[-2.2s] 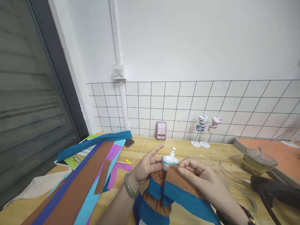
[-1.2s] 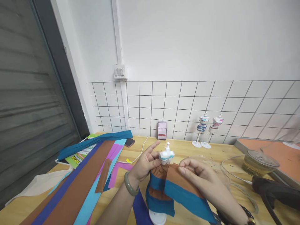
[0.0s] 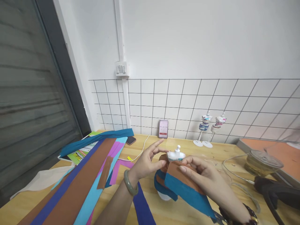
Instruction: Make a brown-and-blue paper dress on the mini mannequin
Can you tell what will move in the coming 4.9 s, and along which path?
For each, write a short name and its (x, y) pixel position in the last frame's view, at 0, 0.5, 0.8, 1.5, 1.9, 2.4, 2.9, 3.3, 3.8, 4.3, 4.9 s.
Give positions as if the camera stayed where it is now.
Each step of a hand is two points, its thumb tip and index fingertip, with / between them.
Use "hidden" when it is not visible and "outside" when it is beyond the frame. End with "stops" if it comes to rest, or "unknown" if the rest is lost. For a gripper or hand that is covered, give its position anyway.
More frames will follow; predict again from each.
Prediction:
brown paper strip with blue border: (186, 187) (187, 188) (193, 196) (192, 195) (192, 194) (188, 201) (187, 193) (191, 194) (195, 198) (195, 196) (185, 216)
left hand: (165, 162)/(163, 139) (168, 165)/(167, 140) (168, 161)/(165, 138) (169, 164)/(164, 137) (163, 163)/(162, 138) (177, 179)/(179, 176) (163, 162)/(165, 163) (159, 159)/(164, 162) (159, 161)/(162, 164) (167, 164)/(162, 160) (192, 207)/(194, 196)
right hand: (180, 166)/(180, 169) (179, 168)/(172, 163) (183, 175)/(175, 166) (181, 176)/(173, 170) (182, 176)/(178, 175) (182, 182)/(177, 179) (196, 186)/(196, 187) (212, 194)/(211, 196) (234, 210)/(226, 211) (231, 214)/(221, 207) (200, 194)/(188, 189)

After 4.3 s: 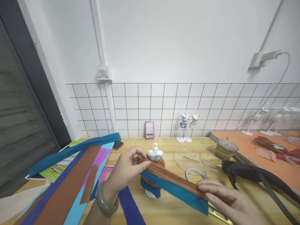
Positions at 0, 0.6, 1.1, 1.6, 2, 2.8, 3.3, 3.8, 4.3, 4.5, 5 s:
brown paper strip with blue border: (175, 186) (167, 205) (173, 204) (171, 197) (170, 183) (167, 175) (170, 185) (167, 183) (170, 179) (170, 178) (170, 174)
left hand: (151, 162)/(146, 160) (173, 196)/(174, 186) (166, 187)/(167, 178) (158, 176)/(161, 172) (149, 153)/(146, 147) (152, 155)/(150, 145) (158, 167)/(157, 172) (158, 167)/(159, 173) (149, 158)/(150, 150) (153, 160)/(153, 146) (153, 157)/(157, 148)
right hand: (204, 194)/(197, 191) (179, 183)/(170, 181) (167, 183)/(169, 195) (166, 174)/(167, 183) (163, 165)/(167, 174) (163, 161)/(165, 170) (163, 170)/(164, 174) (160, 168)/(163, 180) (161, 163)/(162, 172) (160, 161)/(161, 172) (161, 159)/(161, 165)

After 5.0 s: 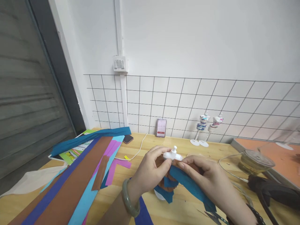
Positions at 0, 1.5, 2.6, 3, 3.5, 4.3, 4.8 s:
brown paper strip with blue border: (190, 183) (189, 182) (197, 194) (191, 191) (191, 193) (192, 194) (195, 195)
left hand: (170, 160)/(175, 150) (171, 160)/(176, 150) (167, 157)/(174, 148) (168, 160)/(176, 149) (168, 155)/(175, 146) (170, 159)/(174, 146) (174, 175)/(184, 161)
right hand: (180, 163)/(178, 170) (178, 162)/(179, 171) (187, 179)/(183, 176) (184, 178)/(179, 172) (182, 180)/(178, 174) (184, 183)/(178, 175) (191, 186)/(187, 178)

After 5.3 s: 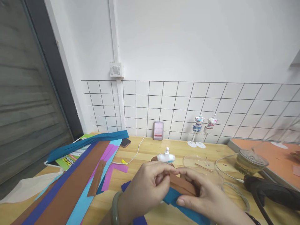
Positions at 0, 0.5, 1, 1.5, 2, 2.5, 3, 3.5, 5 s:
brown paper strip with blue border: (184, 196) (187, 191) (181, 187) (178, 182) (182, 176) stops
left hand: (166, 178)/(180, 172) (165, 173)/(172, 171) (163, 171)/(171, 168) (159, 169)/(164, 164) (166, 172)/(168, 149) (167, 167)/(170, 152) (167, 166)/(172, 153) (167, 167)/(172, 154) (166, 167)/(164, 146)
right hand: (176, 199)/(169, 177) (178, 184)/(172, 178) (176, 177)/(169, 171) (181, 175)/(175, 172) (183, 168)/(180, 170) (183, 167)/(179, 166) stops

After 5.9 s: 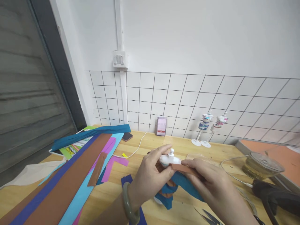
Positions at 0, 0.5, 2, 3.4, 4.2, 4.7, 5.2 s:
brown paper strip with blue border: (186, 179) (188, 182) (192, 188) (192, 184) (192, 183) (192, 181) (194, 186)
left hand: (174, 166)/(172, 146) (170, 167)/(171, 146) (173, 169)/(173, 149) (173, 170)/(175, 152) (174, 171)/(178, 154) (175, 170)/(178, 154) (178, 169)/(179, 162)
right hand: (184, 171)/(178, 167) (186, 176)/(180, 175) (188, 177)/(180, 174) (187, 175)/(183, 177) (186, 173)/(186, 177) (187, 171)/(187, 173) (190, 174)/(185, 176)

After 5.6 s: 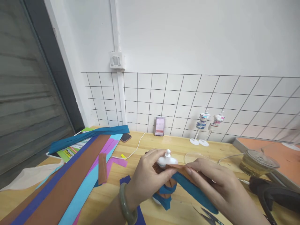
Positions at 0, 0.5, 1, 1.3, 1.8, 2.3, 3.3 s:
left hand: (174, 168)/(174, 158) (171, 167)/(174, 156) (170, 169)/(175, 157) (171, 169)/(175, 157) (172, 170)/(176, 159) (171, 169)/(175, 159) (180, 174)/(178, 165)
right hand: (188, 174)/(183, 176) (184, 175)/(174, 171) (183, 174)/(181, 177) (183, 175)/(180, 176) (186, 176)/(182, 177) (183, 174)/(180, 174) (185, 174)/(184, 176)

